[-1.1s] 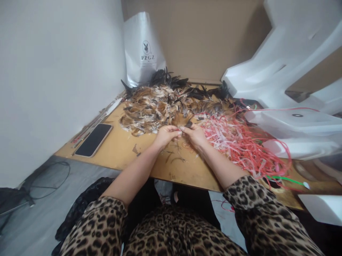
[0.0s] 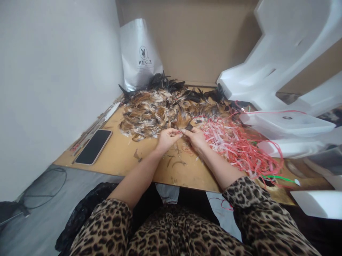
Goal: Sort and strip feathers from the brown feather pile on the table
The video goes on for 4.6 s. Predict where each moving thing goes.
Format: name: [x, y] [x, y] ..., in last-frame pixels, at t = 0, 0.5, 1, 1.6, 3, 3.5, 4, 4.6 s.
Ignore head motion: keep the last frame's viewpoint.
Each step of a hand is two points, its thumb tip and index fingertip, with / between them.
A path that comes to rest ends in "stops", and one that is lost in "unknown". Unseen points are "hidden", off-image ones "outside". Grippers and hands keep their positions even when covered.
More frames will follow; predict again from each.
small bunch of brown feathers: [184, 124] [183, 125] [183, 126] [185, 121] [209, 110] hidden hidden hidden
left hand: [183, 135]/[180, 133] [183, 136]/[180, 135] [183, 136]/[180, 136] [182, 135]/[179, 132] [178, 132]/[177, 133] [174, 129]/[174, 132] [173, 129]/[173, 132] [155, 120]/[159, 124]
right hand: [182, 131]/[183, 131] [181, 132]/[182, 130] [181, 132]/[181, 131] [188, 127]/[190, 129] [207, 114]/[208, 115] [207, 116]/[206, 118] [188, 144]/[186, 146] [177, 131]/[177, 132]

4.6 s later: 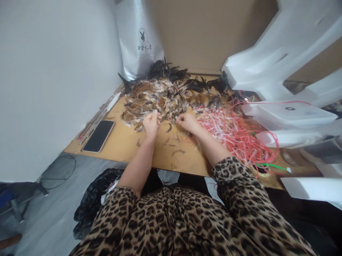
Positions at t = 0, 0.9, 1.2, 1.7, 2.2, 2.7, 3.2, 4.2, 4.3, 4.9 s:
small bunch of brown and grey feathers: hidden hidden hidden hidden hidden [161, 120] [156, 119] [165, 126] [165, 126] [163, 123]
left hand: [156, 111]/[159, 115] [122, 112]/[131, 116] [128, 112]/[135, 116] [147, 114]/[150, 118] [149, 114]/[151, 119] [156, 118]/[158, 119] [156, 118]/[158, 116] [165, 125]/[165, 130] [165, 126]/[166, 130] [163, 125]/[164, 124]
right hand: [178, 122]/[177, 123] [149, 123]/[149, 116] [163, 121]/[163, 121] [171, 116]/[171, 116] [165, 125]/[165, 125] [165, 117]/[167, 120] [169, 122]/[170, 124] [169, 121]/[169, 123] [169, 121]/[169, 124] [164, 121]/[167, 122]

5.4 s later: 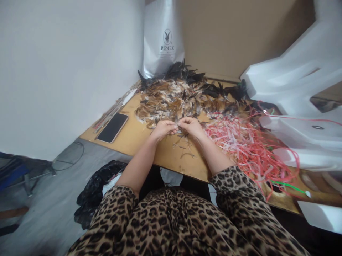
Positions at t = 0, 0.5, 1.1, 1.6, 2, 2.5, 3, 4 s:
small bunch of brown and grey feathers: [177, 124] [177, 125] [172, 121] [171, 119] [176, 121] [175, 122] [176, 122] [168, 119]
left hand: [178, 127]/[177, 127] [179, 127]/[178, 127] [173, 121]/[172, 122] [170, 118]/[170, 119] [173, 120]/[173, 121] [176, 123]/[176, 123] [178, 124]/[178, 123] [168, 116]/[168, 118]
right hand: [177, 124]/[179, 124] [178, 122]/[181, 125] [181, 130]/[181, 130] [182, 129]/[181, 131] [182, 119]/[183, 121] [177, 121]/[178, 121] [178, 121]/[180, 122] [180, 128]/[178, 130]

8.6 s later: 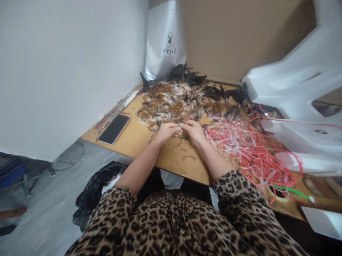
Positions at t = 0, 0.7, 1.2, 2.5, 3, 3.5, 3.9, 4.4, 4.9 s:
small bunch of brown and grey feathers: [180, 126] [173, 122] [178, 124] [175, 123] [176, 123] [177, 123] [180, 126] stops
left hand: [182, 128]/[181, 129] [173, 120]/[173, 121] [175, 122]/[175, 122] [176, 123]/[175, 124] [175, 122]/[175, 123] [175, 125]/[176, 125] [179, 128]/[178, 129] [177, 125]/[177, 125] [178, 125]/[179, 126]
right hand: [181, 124]/[184, 127] [181, 133]/[182, 134] [182, 125]/[184, 127] [181, 138]/[181, 138] [187, 120]/[188, 120] [183, 124]/[183, 124] [186, 124]/[185, 129] [183, 126]/[184, 127] [181, 123]/[183, 124]

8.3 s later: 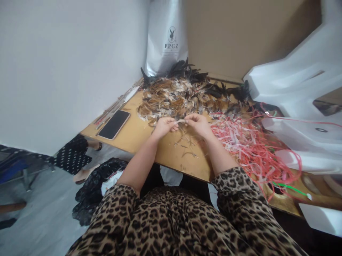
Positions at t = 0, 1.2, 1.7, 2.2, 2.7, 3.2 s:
right hand: [185, 121]/[185, 120] [182, 122]/[182, 123] [184, 129]/[183, 130] [186, 123]/[184, 123] [185, 123]/[184, 121] [180, 122]/[183, 124]

